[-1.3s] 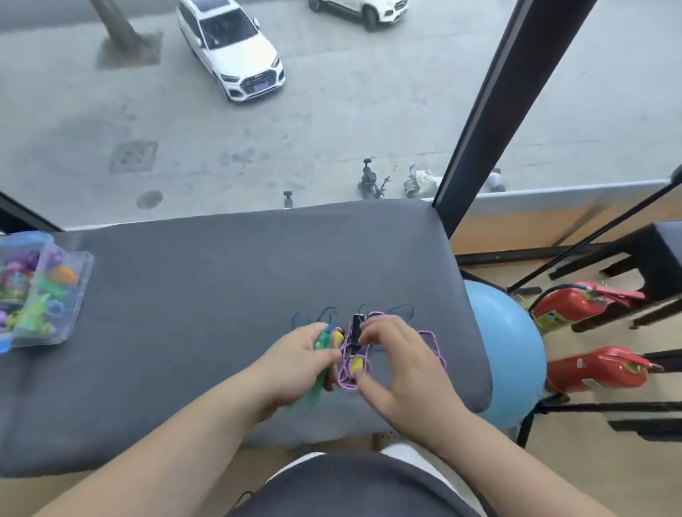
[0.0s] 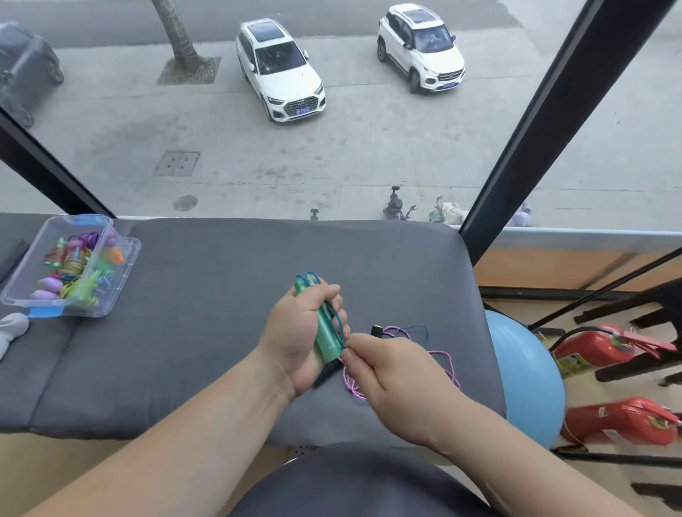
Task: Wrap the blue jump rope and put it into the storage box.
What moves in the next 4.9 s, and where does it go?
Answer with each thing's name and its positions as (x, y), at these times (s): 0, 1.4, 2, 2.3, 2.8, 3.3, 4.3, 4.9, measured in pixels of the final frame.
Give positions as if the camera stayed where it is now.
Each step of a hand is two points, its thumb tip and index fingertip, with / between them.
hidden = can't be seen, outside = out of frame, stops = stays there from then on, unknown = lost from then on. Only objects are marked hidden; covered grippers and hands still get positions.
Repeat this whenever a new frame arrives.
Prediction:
blue jump rope with green handles: (324, 325) (338, 327) (346, 342) (358, 347) (365, 347) (358, 320) (351, 341) (364, 302)
left hand: (340, 290)/(323, 294) (333, 277)/(332, 300) (351, 358)/(348, 334) (367, 366)/(357, 339) (371, 364)/(359, 343) (363, 338)/(348, 314) (356, 363)/(328, 338) (374, 327)/(345, 300)
right hand: (344, 353)/(366, 375) (334, 354)/(342, 337) (348, 361)/(367, 351) (358, 368)/(386, 356) (367, 363)/(381, 343) (397, 344)/(413, 363) (373, 319)/(375, 333) (395, 329)/(395, 332)

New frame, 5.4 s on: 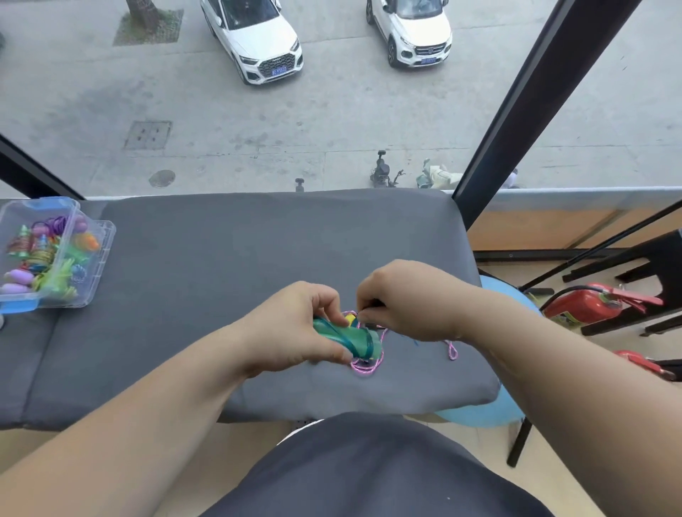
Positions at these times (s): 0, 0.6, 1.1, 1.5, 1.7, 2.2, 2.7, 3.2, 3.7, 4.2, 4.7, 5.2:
blue jump rope with green handles: (350, 339) (346, 295) (358, 276) (354, 352) (333, 328) (337, 283) (348, 309) (332, 349) (317, 278) (289, 240) (327, 270) (351, 278)
left hand: (351, 361)/(337, 335) (357, 314)/(331, 301) (351, 296)/(339, 276) (351, 363)/(341, 345) (340, 342)/(322, 331) (334, 292)/(311, 290) (335, 319)/(315, 312) (331, 362)/(313, 342) (321, 284)/(308, 277) (295, 247)/(278, 234) (331, 279)/(316, 262) (345, 292)/(330, 282)
right hand: (361, 309)/(369, 316) (372, 307)/(379, 317) (377, 303)/(374, 326) (356, 316)/(370, 321) (344, 313)/(349, 324) (368, 307)/(361, 306) (349, 318)/(350, 326) (345, 322)/(351, 329) (354, 312)/(376, 321) (430, 337)/(441, 346) (343, 271)/(336, 285) (366, 292)/(376, 329)

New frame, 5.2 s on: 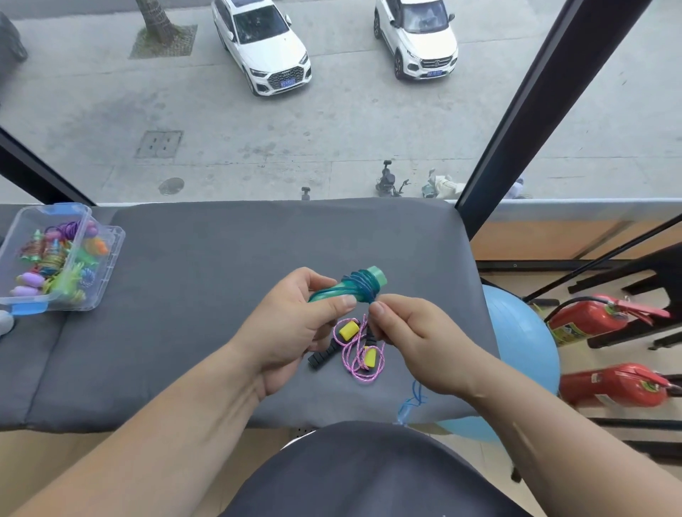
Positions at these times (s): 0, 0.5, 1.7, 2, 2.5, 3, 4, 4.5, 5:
blue jump rope with green handles: (356, 287) (378, 283) (352, 301) (368, 274) (382, 353) (349, 285) (390, 316) (354, 323) (356, 280)
left hand: (350, 301)/(336, 291) (364, 296)/(362, 291) (362, 310)/(350, 297) (359, 283)/(351, 275) (368, 353)/(367, 339) (350, 290)/(336, 286) (370, 314)/(375, 301) (348, 326)/(349, 317) (346, 289)/(340, 281)
right hand: (370, 302)/(379, 338) (390, 308)/(385, 324) (377, 317)/(389, 328) (384, 315)/(391, 331) (385, 328)/(400, 344) (366, 289)/(366, 296) (392, 318)/(392, 317) (369, 302)/(364, 316) (374, 293)/(371, 303)

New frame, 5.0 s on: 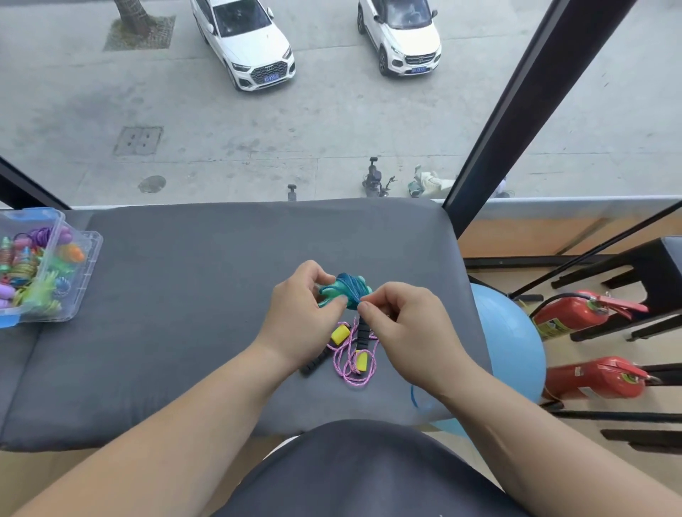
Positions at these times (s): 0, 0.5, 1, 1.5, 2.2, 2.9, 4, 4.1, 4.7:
blue jump rope with green handles: (346, 290) (364, 282) (359, 336) (343, 286) (380, 360) (372, 326) (392, 376) (384, 374) (363, 319)
left hand: (336, 298)/(330, 291) (345, 287)/(337, 278) (345, 337)/(339, 326) (327, 289)/(314, 285) (365, 353)/(360, 339) (365, 324)/(358, 317) (378, 369)/(370, 356) (370, 368)/(365, 356) (362, 314)/(361, 317)
right hand: (365, 303)/(362, 314) (379, 317)/(371, 315) (376, 276)/(367, 285) (375, 303)/(372, 316) (392, 349)/(394, 356) (380, 304)/(380, 314) (380, 349)/(396, 347) (372, 345)/(392, 343) (374, 324)/(370, 315)

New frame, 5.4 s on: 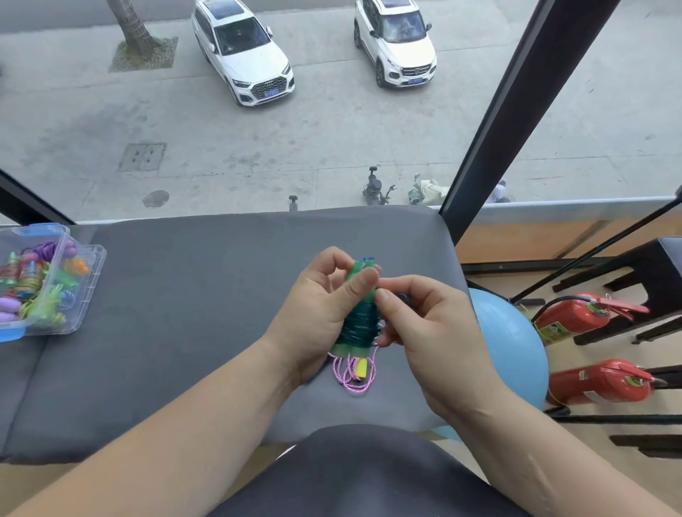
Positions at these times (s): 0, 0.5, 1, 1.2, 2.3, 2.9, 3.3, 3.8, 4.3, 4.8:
blue jump rope with green handles: (360, 313) (349, 335) (312, 381) (302, 377) (299, 361) (296, 377) (303, 362) (325, 371) (337, 364) (353, 341)
left hand: (384, 274)/(359, 280) (375, 303)/(361, 309) (353, 326)/(338, 357) (318, 344)/(313, 358) (320, 324)/(317, 337) (336, 343)/(339, 345) (330, 327)/(334, 337) (342, 348)/(331, 363) (345, 373)/(331, 363) (366, 349)/(343, 350)
right hand: (380, 293)/(369, 291) (379, 328)/(378, 328) (344, 344)/(339, 340) (330, 344)/(326, 340) (324, 340)/(307, 341) (320, 326)/(325, 322) (333, 327)/(348, 316) (359, 335)/(357, 327) (357, 342)/(359, 330) (366, 335)/(377, 332)

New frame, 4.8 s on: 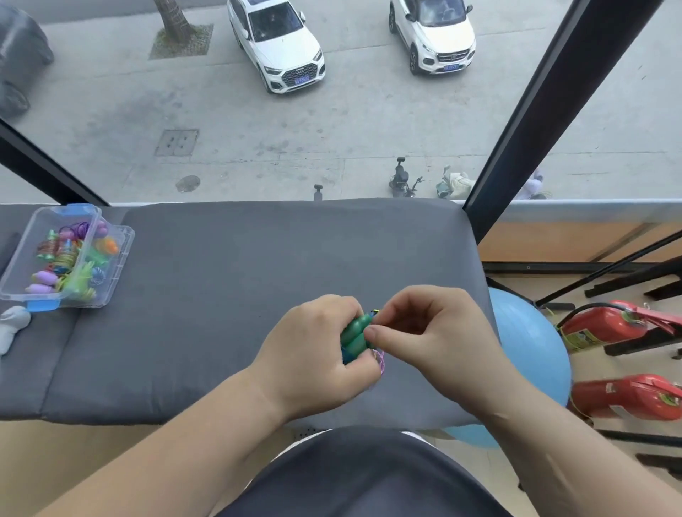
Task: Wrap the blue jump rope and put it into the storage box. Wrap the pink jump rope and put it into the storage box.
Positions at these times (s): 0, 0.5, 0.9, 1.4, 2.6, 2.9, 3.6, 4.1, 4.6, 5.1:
blue jump rope with green handles: (355, 338) (360, 345) (305, 371) (122, 397) (46, 305) (22, 298) (88, 253) (84, 258) stops
left hand: (368, 346)/(345, 345) (368, 323)/(378, 333) (298, 342)/(304, 346) (92, 372)/(85, 374) outside/(8, 280) outside (19, 276)/(23, 269) (15, 282)/(20, 270) (99, 309)/(108, 297) (239, 370)/(243, 350)
right hand: (369, 332)/(379, 330) (378, 330)/(382, 328) (296, 354)/(308, 339) (81, 375)/(78, 382) (9, 281)/(3, 276) outside (63, 247)/(75, 248) (34, 270)/(57, 251) (125, 321)/(156, 298) (297, 404)/(321, 390)

